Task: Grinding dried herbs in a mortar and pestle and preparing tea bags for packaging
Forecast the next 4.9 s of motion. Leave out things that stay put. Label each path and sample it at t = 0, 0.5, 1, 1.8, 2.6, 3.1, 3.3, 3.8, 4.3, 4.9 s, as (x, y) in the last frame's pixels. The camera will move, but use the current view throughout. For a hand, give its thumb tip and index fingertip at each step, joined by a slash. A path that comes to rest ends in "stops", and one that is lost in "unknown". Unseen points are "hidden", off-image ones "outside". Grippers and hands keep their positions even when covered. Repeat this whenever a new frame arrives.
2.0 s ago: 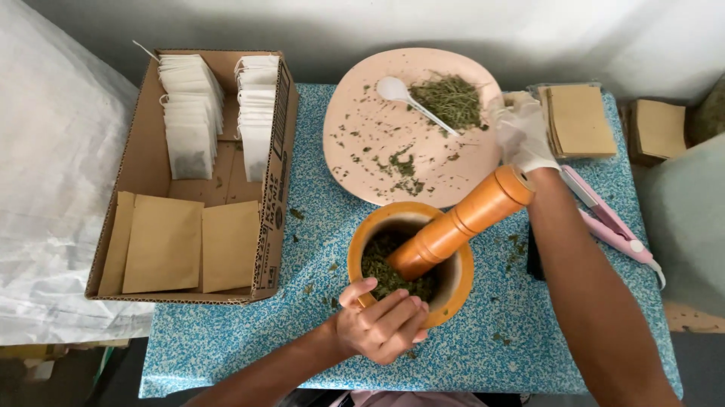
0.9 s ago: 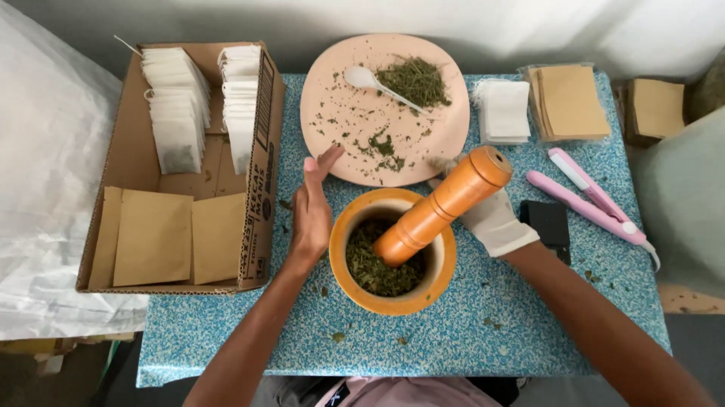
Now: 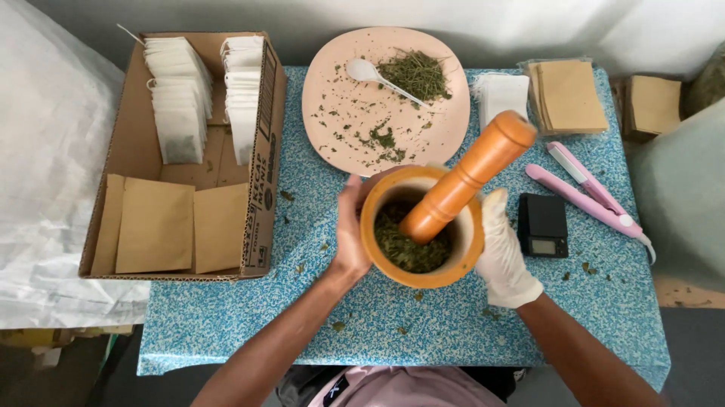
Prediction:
orange wooden mortar: (421, 227) (441, 216) stops
orange wooden pestle: (468, 177) (484, 167) (597, 176) (482, 181) (499, 157) (476, 186) (481, 178) (498, 190) (533, 179) (495, 180)
left hand: (354, 177)/(410, 168) (378, 149)/(435, 133) (407, 161)/(457, 153) (405, 160)/(453, 160) (412, 162)/(457, 161) (406, 161)/(453, 160) (408, 161)/(450, 157) (410, 162)/(455, 163) (410, 161)/(456, 160) (414, 165)/(451, 158)
right hand: (495, 187)/(433, 172) (472, 142)/(493, 89) (555, 159)/(542, 168) (445, 150)/(447, 183) (463, 145)/(471, 174) (429, 164)/(442, 173) (442, 163)/(449, 169) (455, 181)/(461, 186) (475, 180)/(486, 183) (455, 174)/(470, 175)

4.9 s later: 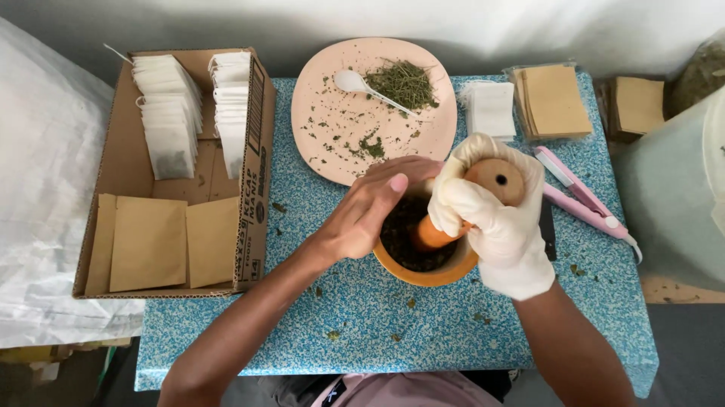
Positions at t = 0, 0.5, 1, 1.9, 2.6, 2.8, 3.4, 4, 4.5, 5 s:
orange wooden pestle: (464, 208) (475, 211) (467, 183) (457, 184) (460, 182) (480, 190) (462, 191) (466, 189) (449, 209) (460, 191)
right hand: (437, 190)/(451, 192) (455, 179)/(463, 183) (444, 145)/(445, 145) (435, 153)/(443, 152) (448, 139)/(457, 142) (488, 141)/(491, 134) (452, 151)/(461, 158) (456, 151)/(461, 155) (434, 179)/(433, 186) (440, 156)/(447, 164)

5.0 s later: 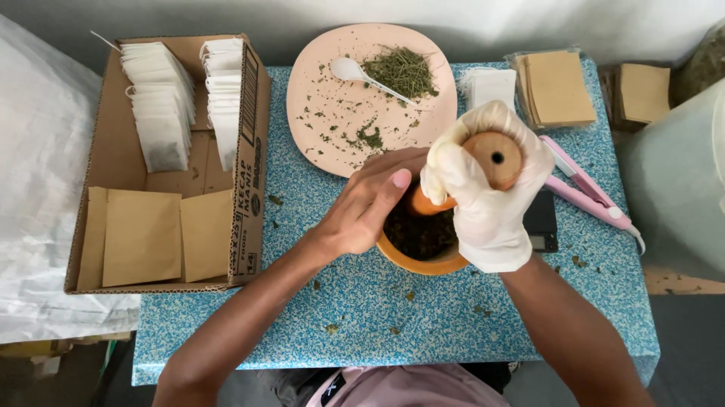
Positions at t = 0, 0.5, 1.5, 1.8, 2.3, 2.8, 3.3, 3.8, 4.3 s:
orange wooden pestle: (462, 180) (478, 210) (467, 202) (465, 205) (471, 172) (486, 205) (443, 188) (469, 176) (493, 211)
left hand: (401, 176)/(439, 161) (403, 180)/(438, 155) (409, 189)/(444, 164) (402, 185)/(443, 159) (399, 184)/(438, 161) (398, 183)/(442, 160) (398, 186)/(436, 168) (394, 194)/(440, 157) (405, 203)/(440, 152)
right hand: (441, 143)/(449, 151) (440, 199)/(453, 198) (452, 180)/(449, 181) (479, 180)/(469, 184) (471, 126)/(472, 143) (459, 190)/(476, 190) (438, 133)/(441, 154) (465, 147)/(474, 135) (489, 203)/(485, 190)

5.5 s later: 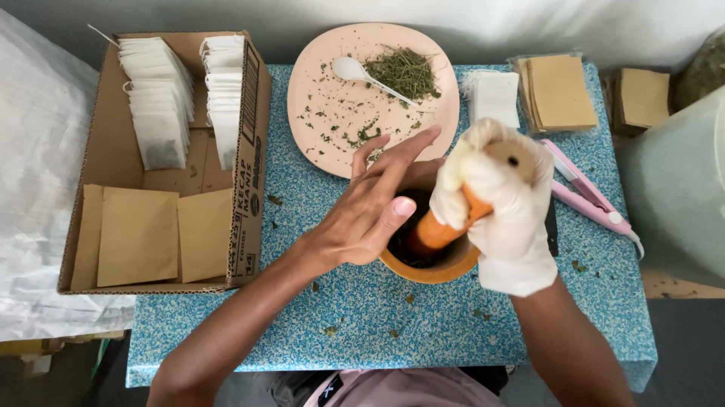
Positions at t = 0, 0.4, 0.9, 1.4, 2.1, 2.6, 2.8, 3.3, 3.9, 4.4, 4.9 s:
orange wooden pestle: (467, 201) (484, 190) (465, 188) (462, 206) (499, 221) (469, 186) (475, 204) (481, 231) (458, 180) (467, 192) (482, 186)
right hand: (457, 161)/(465, 164) (506, 148)/(490, 159) (451, 152)/(456, 161) (426, 189)/(431, 198) (480, 203)/(492, 207) (478, 144)/(465, 159) (491, 173)/(475, 182) (483, 200)/(482, 210) (483, 110)/(461, 145) (457, 160)/(445, 189) (454, 172)/(445, 191)

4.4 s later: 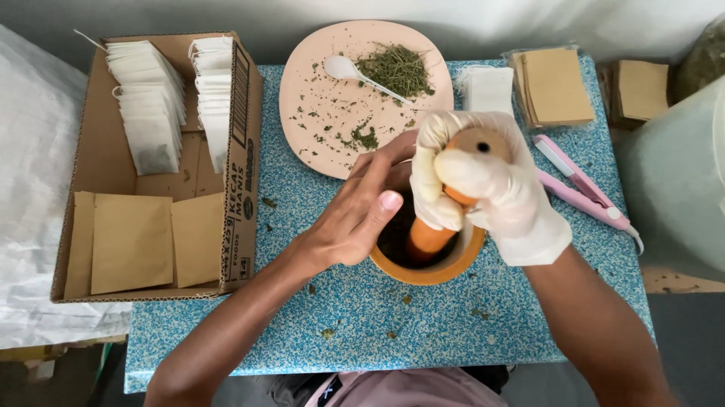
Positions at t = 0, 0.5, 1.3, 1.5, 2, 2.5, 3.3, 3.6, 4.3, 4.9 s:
orange wooden pestle: (452, 194) (467, 188) (506, 202) (431, 205) (487, 182) (456, 165) (461, 176) (451, 184) (461, 184) (478, 195)
right hand: (440, 162)/(431, 191) (437, 174)/(431, 194) (481, 174)/(463, 176) (387, 188)/(403, 203) (487, 132)/(472, 146) (488, 85)/(474, 113) (448, 126)/(457, 135) (466, 105)/(448, 147) (456, 142)/(446, 156) (457, 153)/(457, 163)

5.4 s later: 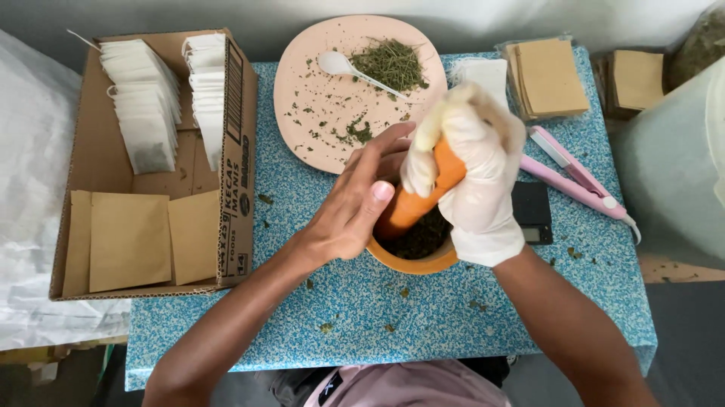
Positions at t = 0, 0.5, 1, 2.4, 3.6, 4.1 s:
orange wooden pestle: (438, 174) (449, 178) (446, 176) (465, 187) (509, 185) (492, 182)
right hand: (449, 110)/(427, 131) (427, 137)/(431, 143) (462, 106)/(444, 137) (478, 155)/(466, 163) (510, 173)/(502, 147) (475, 171)/(480, 151)

